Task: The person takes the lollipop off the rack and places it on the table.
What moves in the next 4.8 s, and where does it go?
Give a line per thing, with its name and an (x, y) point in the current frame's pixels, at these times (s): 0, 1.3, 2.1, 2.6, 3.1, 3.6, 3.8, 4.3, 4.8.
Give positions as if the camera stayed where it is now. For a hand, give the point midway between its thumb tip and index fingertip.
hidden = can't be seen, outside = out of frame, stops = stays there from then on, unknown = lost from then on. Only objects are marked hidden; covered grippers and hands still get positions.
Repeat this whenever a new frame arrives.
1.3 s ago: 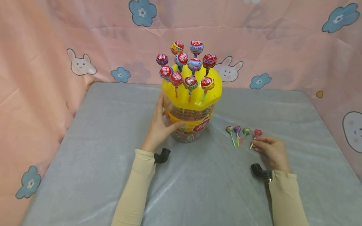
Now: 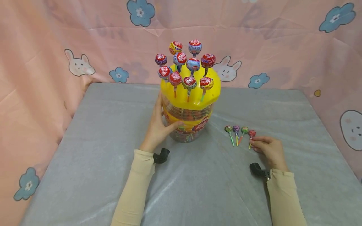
right hand: (254, 139) (255, 122) (240, 111) (230, 108) (219, 101) (214, 94) (212, 94) stops

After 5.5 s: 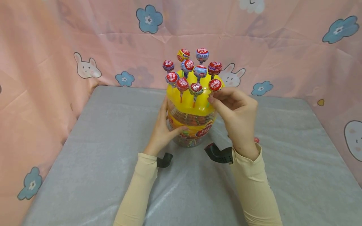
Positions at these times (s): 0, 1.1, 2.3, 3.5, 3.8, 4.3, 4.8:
yellow lollipop with green stick: (214, 88) (244, 95) (274, 126) (265, 140) (263, 141) stops
right hand: (216, 96) (241, 103) (271, 131) (266, 144) stops

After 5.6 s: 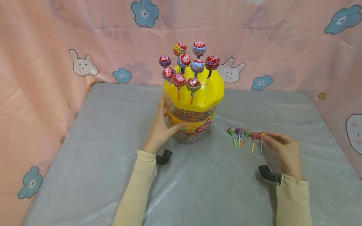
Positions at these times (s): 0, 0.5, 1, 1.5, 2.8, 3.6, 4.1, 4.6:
dark red and purple lollipop: (212, 65) (212, 65) (212, 65) (212, 65) (213, 65) (213, 64) (216, 63) (219, 61)
right hand: (267, 135) (259, 123) (250, 110) (234, 99) (215, 79) (213, 79) (214, 78) (216, 75)

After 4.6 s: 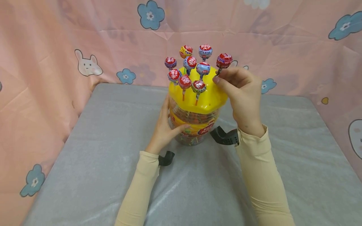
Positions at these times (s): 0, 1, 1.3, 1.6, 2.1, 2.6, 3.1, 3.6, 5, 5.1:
dark red and purple lollipop: (223, 63) (249, 73) (257, 78) (261, 85) (267, 94) (268, 101) (277, 112) (286, 128) (273, 141) (273, 142)
right hand: (221, 77) (242, 87) (249, 91) (253, 96) (259, 106) (260, 112) (271, 121) (281, 137) (277, 148) (278, 148)

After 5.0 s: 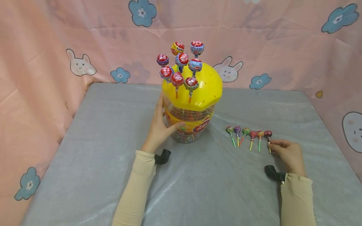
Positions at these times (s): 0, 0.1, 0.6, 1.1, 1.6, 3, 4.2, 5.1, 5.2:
green lollipop with orange stick: (191, 86) (191, 86) (191, 86) (191, 86) (191, 86) (191, 86) (205, 87) (208, 84) (214, 82)
right hand: (273, 143) (273, 143) (274, 143) (271, 136) (265, 126) (223, 98) (211, 94) (214, 91) (216, 90)

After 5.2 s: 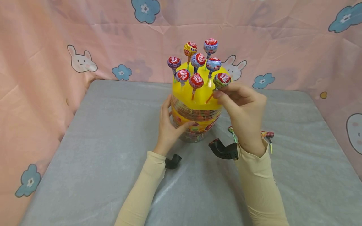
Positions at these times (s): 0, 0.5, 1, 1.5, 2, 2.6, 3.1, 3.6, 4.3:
green lollipop with orange stick: (221, 83) (234, 86) (258, 97) (281, 107) (291, 117) (283, 128) (278, 137) stops
right hand: (221, 90) (233, 93) (255, 104) (277, 115) (288, 124) (285, 134) (283, 141) stops

